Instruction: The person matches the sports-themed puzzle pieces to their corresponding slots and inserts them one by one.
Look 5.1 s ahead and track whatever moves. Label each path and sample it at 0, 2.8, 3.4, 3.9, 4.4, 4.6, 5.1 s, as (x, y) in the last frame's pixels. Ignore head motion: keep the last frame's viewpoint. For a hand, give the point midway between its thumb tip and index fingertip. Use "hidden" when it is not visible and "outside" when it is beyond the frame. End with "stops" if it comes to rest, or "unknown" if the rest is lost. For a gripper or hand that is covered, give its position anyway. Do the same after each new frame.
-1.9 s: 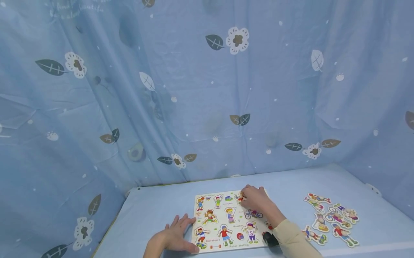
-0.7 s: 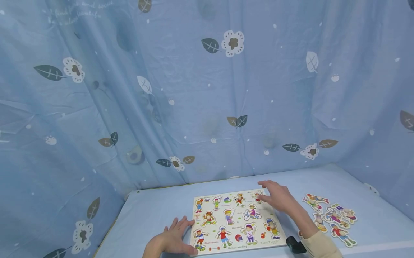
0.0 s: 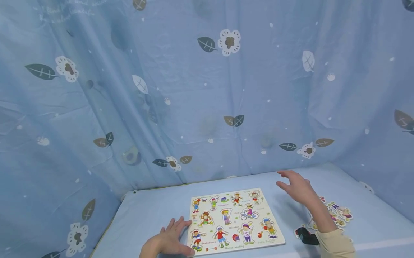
purple-capped baseball player puzzle piece: (342, 211) hidden (329, 198) (316, 193) (291, 195) (278, 199) (255, 217)

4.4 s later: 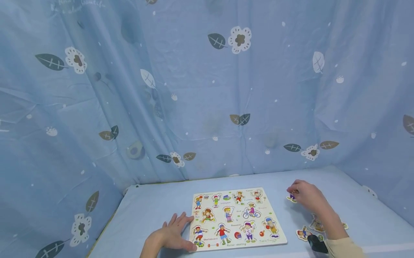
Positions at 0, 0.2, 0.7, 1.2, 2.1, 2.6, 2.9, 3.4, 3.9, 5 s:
purple-capped baseball player puzzle piece: (293, 196) (281, 199) (257, 216) (249, 230) stops
right hand: (289, 195) (274, 198) (253, 217) (248, 235) (241, 230) (248, 234) (246, 231) (263, 197) (291, 188) (309, 204)

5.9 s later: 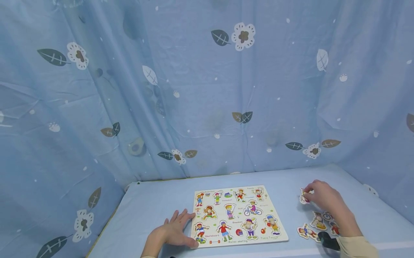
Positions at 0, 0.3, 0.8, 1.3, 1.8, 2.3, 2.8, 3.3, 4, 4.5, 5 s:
badminton player puzzle piece: (305, 196) (292, 193) (278, 191) (249, 193) (225, 193) (218, 197) stops
right hand: (304, 197) (296, 196) (279, 197) (249, 197) (224, 196) (217, 198) (214, 197) (214, 197) (228, 194) (271, 190) (302, 188)

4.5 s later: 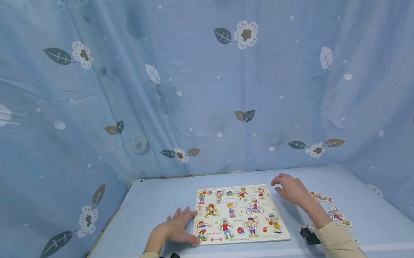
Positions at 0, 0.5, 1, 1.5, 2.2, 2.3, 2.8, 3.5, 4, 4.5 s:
basketball player puzzle piece: (322, 197) (321, 197) (320, 197) (320, 197) (305, 191) (300, 190) (279, 191) (256, 196) (238, 194) (216, 192)
right hand: (272, 189) (304, 187) unknown

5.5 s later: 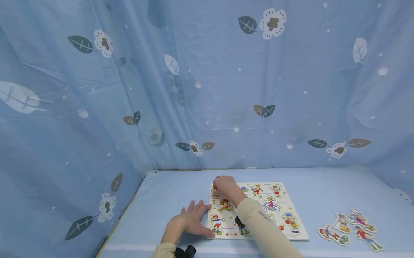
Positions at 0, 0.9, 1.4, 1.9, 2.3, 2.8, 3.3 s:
right hand: (213, 194) (214, 193) (219, 190) (225, 194) (238, 198) (267, 196) (296, 196)

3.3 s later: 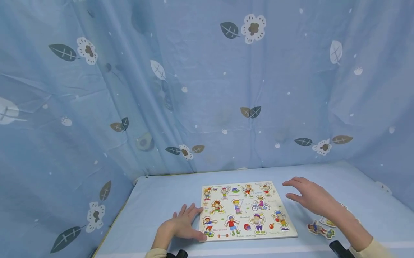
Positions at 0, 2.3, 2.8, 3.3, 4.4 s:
cyclist puzzle piece: hidden (339, 206) (324, 209) (304, 207) (262, 205)
right hand: (283, 193) (336, 210) (323, 210) (299, 207) (263, 205)

